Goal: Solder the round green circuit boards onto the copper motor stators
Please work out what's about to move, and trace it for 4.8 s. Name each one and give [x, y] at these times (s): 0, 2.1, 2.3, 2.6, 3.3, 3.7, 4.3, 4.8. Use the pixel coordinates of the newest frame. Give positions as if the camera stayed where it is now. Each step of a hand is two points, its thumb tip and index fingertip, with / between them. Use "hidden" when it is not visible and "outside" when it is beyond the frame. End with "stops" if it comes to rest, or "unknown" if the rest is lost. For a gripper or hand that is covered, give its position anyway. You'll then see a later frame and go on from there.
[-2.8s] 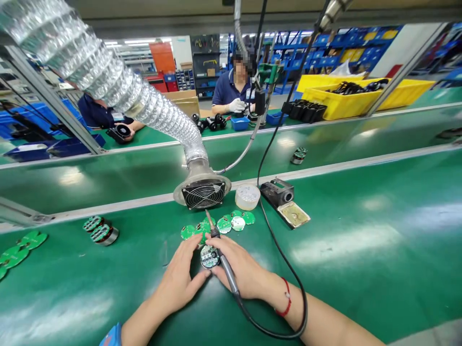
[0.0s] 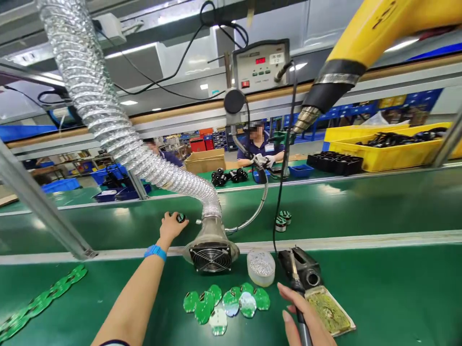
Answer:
stator with green board: [180, 218] [46, 251] stops
left hand: [187, 222]/[178, 217] [157, 253]/[158, 255] stops

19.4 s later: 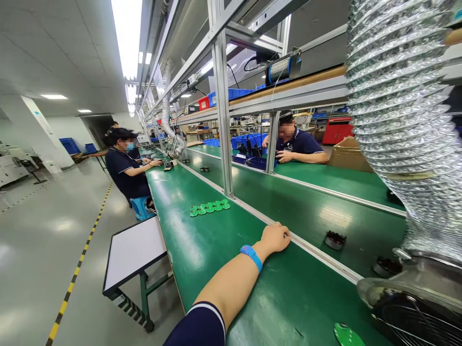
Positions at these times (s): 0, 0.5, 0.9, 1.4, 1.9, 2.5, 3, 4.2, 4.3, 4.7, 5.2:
copper motor stator: [334, 240] [334, 240] [334, 240] [343, 242] [293, 255] outside outside outside outside outside outside
copper motor stator: [386, 266] [386, 266] [363, 267] [339, 269] [318, 270] [282, 261] stops
left hand: [290, 237]/[287, 235] [321, 256]/[326, 238] [342, 242]/[336, 230] [370, 263]/[358, 249] [316, 269]/[314, 264] outside outside outside outside outside outside

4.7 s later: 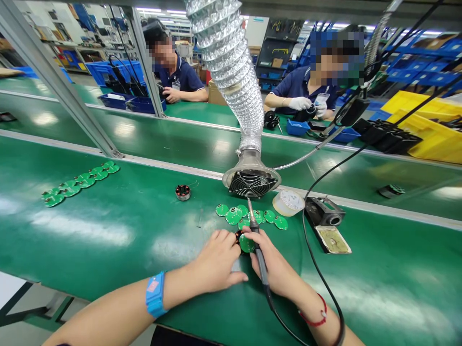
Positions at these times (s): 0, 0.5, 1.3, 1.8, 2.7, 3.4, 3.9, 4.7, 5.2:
soldering iron: [258, 250] [257, 253] [265, 254] [266, 255] [314, 265] [307, 264] [307, 265] [262, 257] [269, 256]
copper motor stator: [242, 240] [243, 246] [247, 246] stops
left hand: [245, 276]/[238, 254] [233, 246]/[234, 253] [242, 248]/[246, 252] [243, 243]/[243, 248] [241, 239]/[241, 246] [241, 238]/[241, 246] [240, 239]/[240, 246] [228, 236]/[230, 241] [244, 244]/[246, 248]
right hand: [255, 253]/[242, 234] [248, 256]/[241, 237] [252, 250]/[246, 233] [256, 243]/[249, 232] [287, 253]/[279, 251] [281, 251]/[275, 253] [281, 254]/[275, 250] [248, 251]/[244, 230] [252, 250]/[252, 228]

